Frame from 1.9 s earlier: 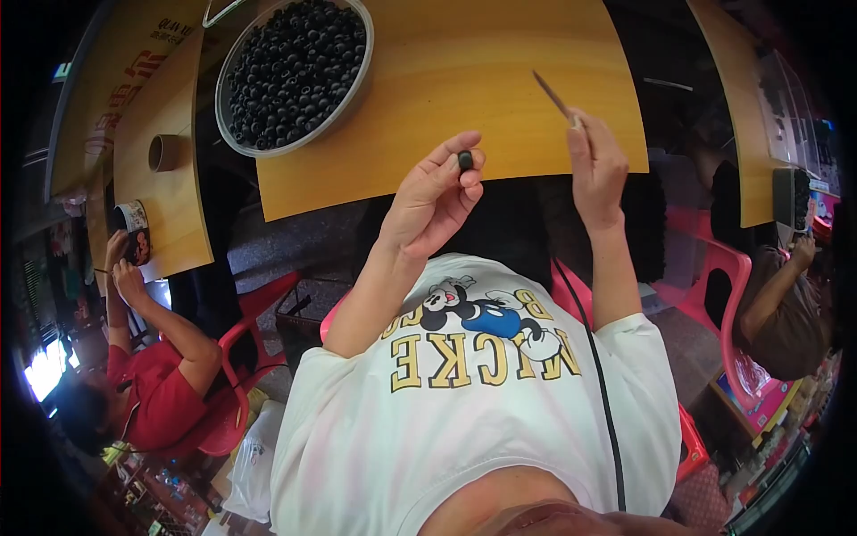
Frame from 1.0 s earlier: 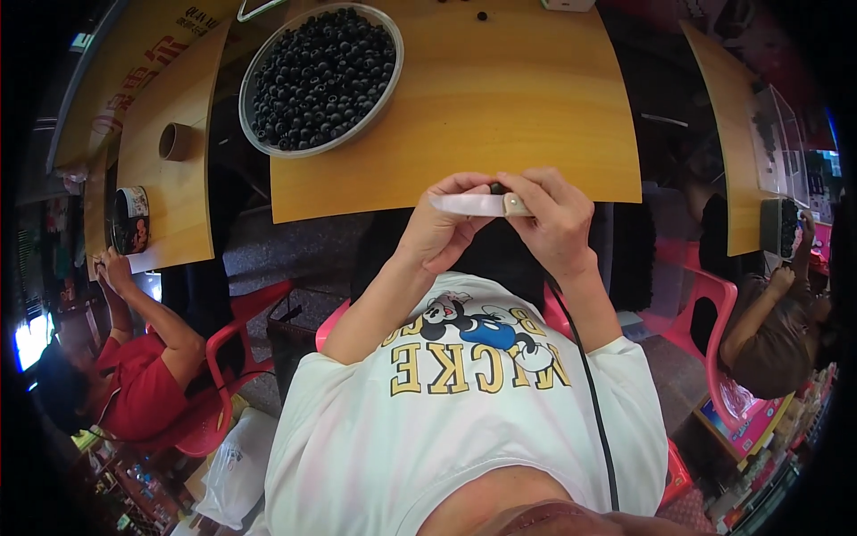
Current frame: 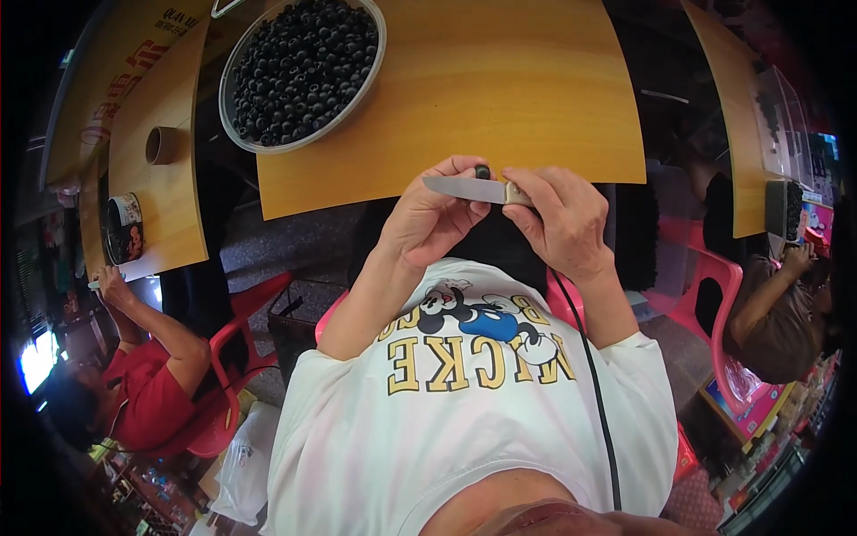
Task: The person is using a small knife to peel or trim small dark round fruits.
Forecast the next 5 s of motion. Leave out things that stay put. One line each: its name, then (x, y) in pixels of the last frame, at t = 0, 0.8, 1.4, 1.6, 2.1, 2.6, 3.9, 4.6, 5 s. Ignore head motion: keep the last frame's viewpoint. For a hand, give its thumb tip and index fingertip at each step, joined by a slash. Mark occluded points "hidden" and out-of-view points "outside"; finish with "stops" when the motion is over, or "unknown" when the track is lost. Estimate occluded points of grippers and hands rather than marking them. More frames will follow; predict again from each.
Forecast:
small knife with pale handle: (493, 192) (495, 187) (557, 134) (558, 135) (589, 150) (587, 145) (486, 202) (487, 177) (579, 115)
small dark round fruit: hidden hidden hidden hidden hidden hidden (487, 146) (474, 157) (458, 163)
left hand: (465, 170)/(477, 163) (465, 173)/(476, 164) (460, 171)/(477, 160) (458, 170)/(482, 157) outside (349, 26)/(355, 13) (468, 149)/(484, 134) (453, 157)/(462, 146) (446, 161)/(449, 154)
right hand: (504, 207)/(514, 174) (507, 201)/(517, 169) (573, 150)/(575, 136) (569, 151)/(569, 136) (595, 161)/(592, 145) (592, 161)/(586, 146) (500, 168)/(502, 151) (498, 191)/(510, 156) (581, 133)/(580, 118)

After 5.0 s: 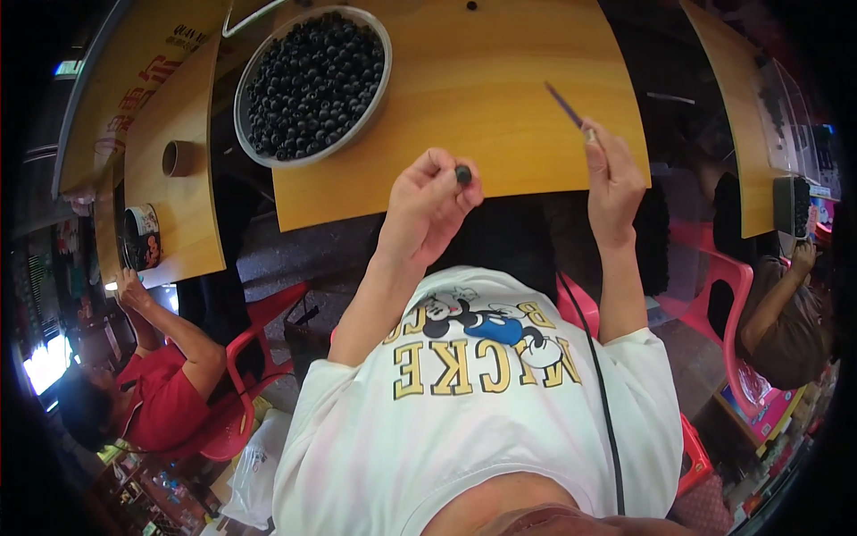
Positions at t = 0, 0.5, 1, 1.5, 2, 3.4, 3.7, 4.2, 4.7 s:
small knife with pale handle: (578, 122) (556, 135) (546, 148) (536, 153) (487, 199) (494, 191) (503, 174) (544, 135) (557, 143)
small dark round fruit: (462, 174) (447, 184) hidden hidden hidden hidden (450, 176) hidden hidden
small dark round fruit: hidden hidden hidden hidden (472, 166) (483, 173) (477, 175) (461, 189) hidden
left hand: (450, 172)/(453, 166) (435, 179)/(451, 170) (315, 141)/(317, 129) (333, 146)/(328, 132) (451, 160)/(466, 155) (468, 185)/(472, 164) (463, 185)/(466, 167) (446, 186)/(464, 173) (299, 103)/(309, 98)
right hand: (581, 139)/(580, 124) (565, 150)/(561, 136) (555, 161)/(549, 147) (549, 165)/(542, 151) (506, 190)/(497, 160) (508, 204)/(515, 174) (527, 179)/(534, 157) (558, 147)/(558, 136) (568, 154)/(565, 141)

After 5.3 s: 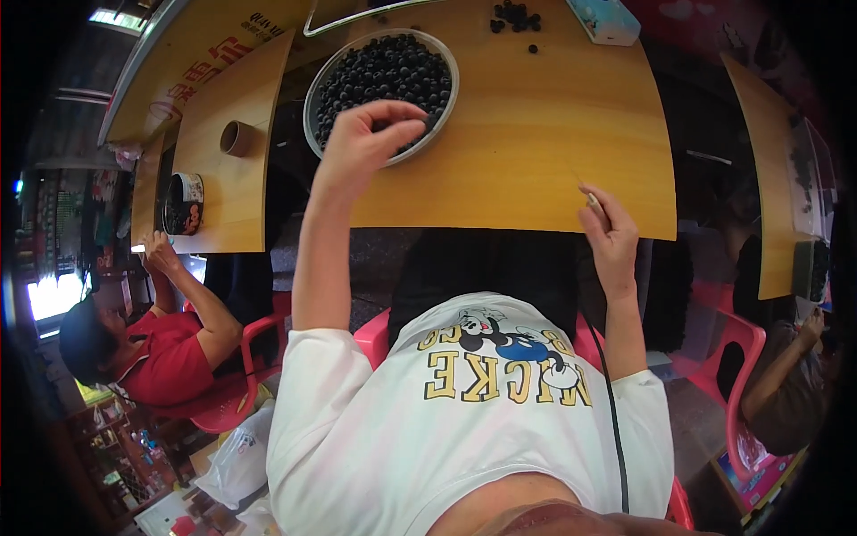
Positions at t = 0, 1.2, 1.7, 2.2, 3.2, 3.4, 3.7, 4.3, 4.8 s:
small knife with pale handle: (589, 196) (527, 216) (528, 213) (570, 176) (638, 224) (637, 225) (625, 219) (561, 200) (517, 230)
small dark round fruit: hidden (516, 188) (519, 195) (513, 215) hidden hidden hidden hidden hidden
small dark round fruit: hidden hidden hidden hidden hidden hidden hidden (488, 161) (519, 194)
left hand: (421, 130)/(424, 123) (502, 184)/(514, 177) (506, 192)/(513, 188) (503, 211)/(499, 204) outside outside (375, 76)/(378, 65) (474, 164)/(482, 144) (507, 193)/(517, 181)
right hand: (590, 203)/(589, 189) (536, 220)/(541, 195) (538, 226)/(546, 195) (584, 205)/(589, 186) (636, 238)/(631, 222) (635, 241)/(630, 225) (627, 234)/(621, 219) (567, 215)/(568, 184) (532, 213)/(530, 192)

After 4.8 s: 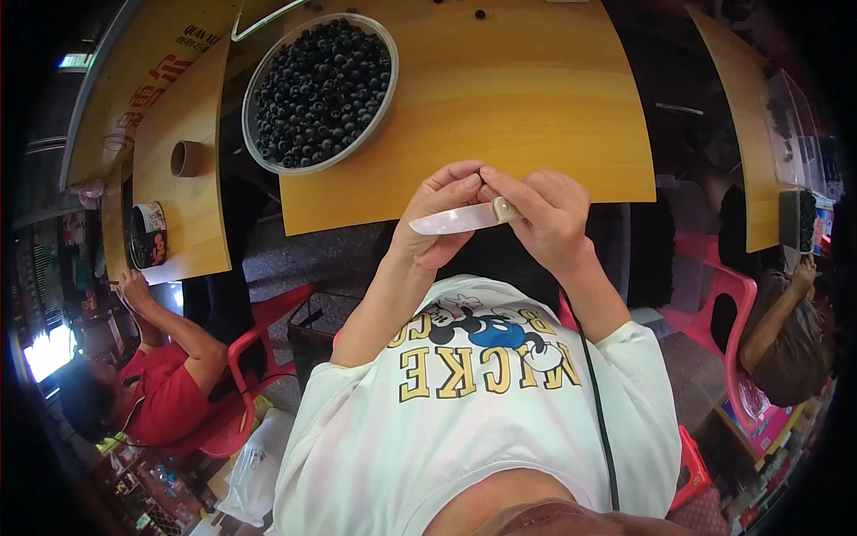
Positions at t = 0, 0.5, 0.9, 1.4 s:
small knife with pale handle: (482, 216) (493, 202) (495, 198) (500, 204)
left hand: (467, 176)/(477, 162) (464, 175)/(472, 163) (468, 181)/(473, 169) (466, 195)/(472, 184)
right hand: (497, 195)/(492, 173) (503, 217)/(512, 182) (507, 213)/(513, 178) (511, 216)/(515, 188)

